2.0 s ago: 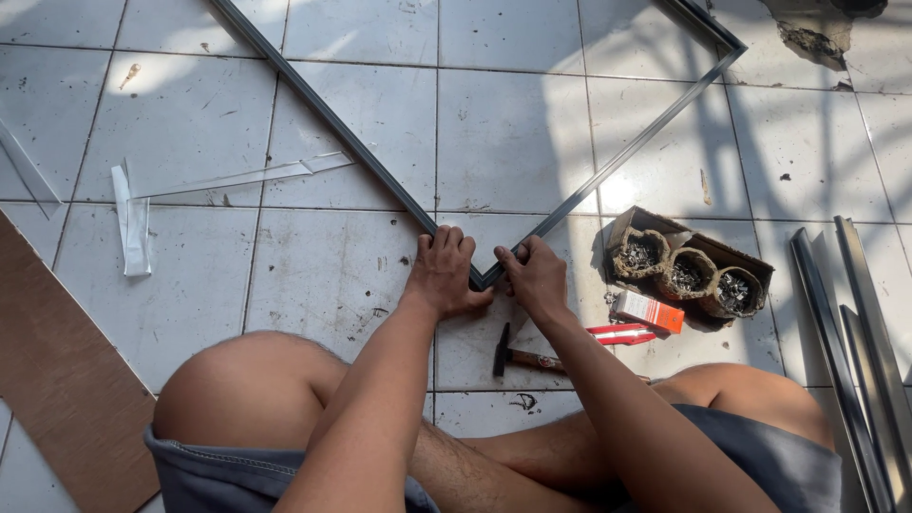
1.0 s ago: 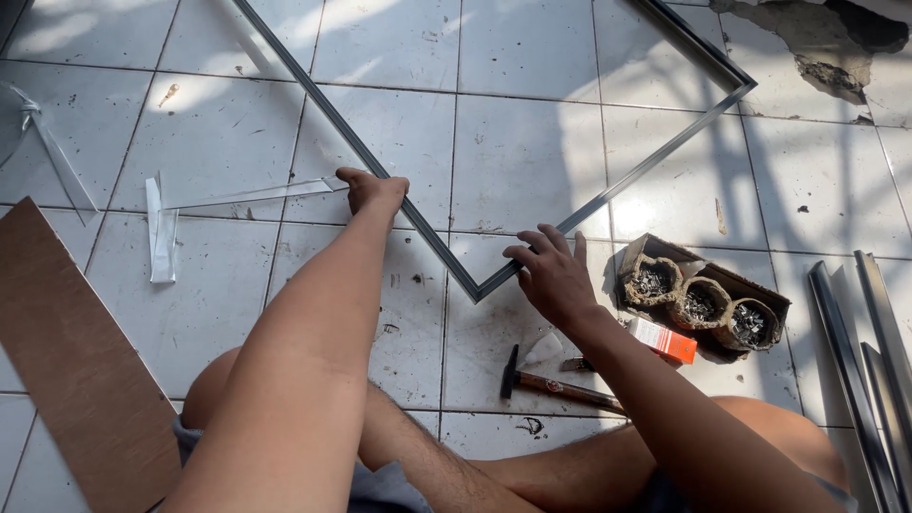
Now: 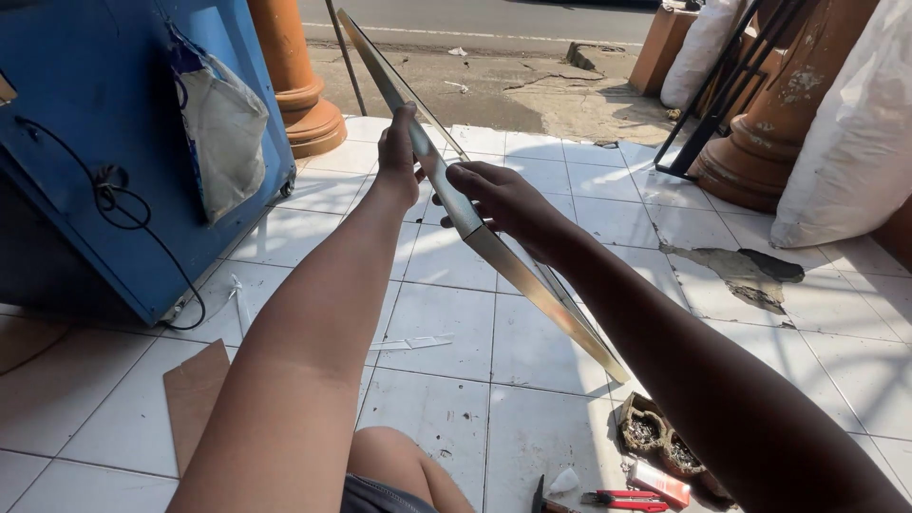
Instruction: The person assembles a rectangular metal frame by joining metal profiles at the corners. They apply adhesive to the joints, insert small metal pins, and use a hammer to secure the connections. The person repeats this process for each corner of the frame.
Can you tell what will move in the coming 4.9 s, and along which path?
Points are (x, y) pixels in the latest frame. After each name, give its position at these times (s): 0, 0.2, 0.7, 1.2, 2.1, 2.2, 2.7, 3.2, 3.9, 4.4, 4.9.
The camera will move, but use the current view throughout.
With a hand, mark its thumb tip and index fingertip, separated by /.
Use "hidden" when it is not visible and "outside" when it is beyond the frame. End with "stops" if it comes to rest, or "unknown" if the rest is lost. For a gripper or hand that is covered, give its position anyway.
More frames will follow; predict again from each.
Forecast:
rectangular metal frame: (477, 214) (481, 186) (541, 177) (513, 237) (461, 281) (460, 284) (454, 290) (454, 285) (475, 280) stops
left hand: (421, 102)/(412, 122) (445, 9)/(440, 44) (676, 87)/(664, 106) (630, 249)/(615, 260) (533, 429)/(536, 421) (536, 429)/(540, 423) (539, 426)/(536, 424) (530, 436)/(539, 418) (529, 450)/(531, 432) (637, 493)/(636, 476) outside
right hand: (436, 161)/(438, 164) (457, 79)/(462, 78) (660, 108)/(655, 129) (657, 275)/(642, 257) (577, 408)/(578, 385) (575, 406)/(577, 384) (575, 404)/(586, 388) (579, 429)/(586, 404) (591, 485)/(574, 454) outside (759, 499)/(760, 494)

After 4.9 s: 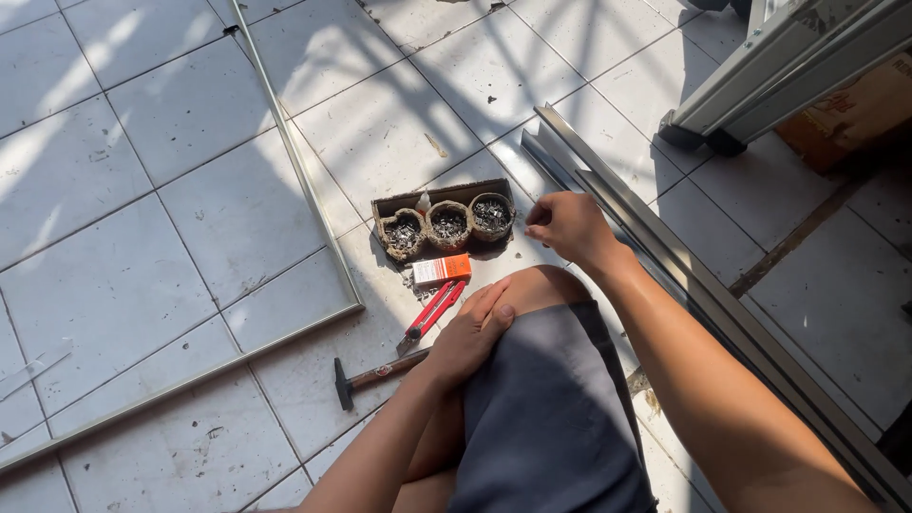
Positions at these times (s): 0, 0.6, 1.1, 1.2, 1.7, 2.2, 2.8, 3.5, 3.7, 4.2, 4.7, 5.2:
rectangular metal frame: (128, 192) (128, 192) (128, 192) (128, 192) (115, 216) (116, 230) (136, 253) (127, 256) (116, 260) (106, 189) (114, 90) outside
left hand: (514, 302)/(508, 279) (376, 359)/(386, 383) (284, 258)/(278, 252) (280, 236)/(269, 229) (323, 200)/(304, 199) (324, 199)/(313, 189) (311, 193)/(299, 185) (316, 192)/(301, 186) (327, 186)/(306, 187) (325, 165)/(316, 156) outside outside
right hand: (531, 232)/(531, 226) (368, 264)/(380, 271) (370, 255)/(379, 266) (366, 244)/(377, 268) (364, 225)/(365, 246) (355, 254)/(365, 276) (348, 253)/(363, 277) (362, 308)/(353, 297) (347, 248)/(358, 265) (315, 145)/(332, 145) outside outside

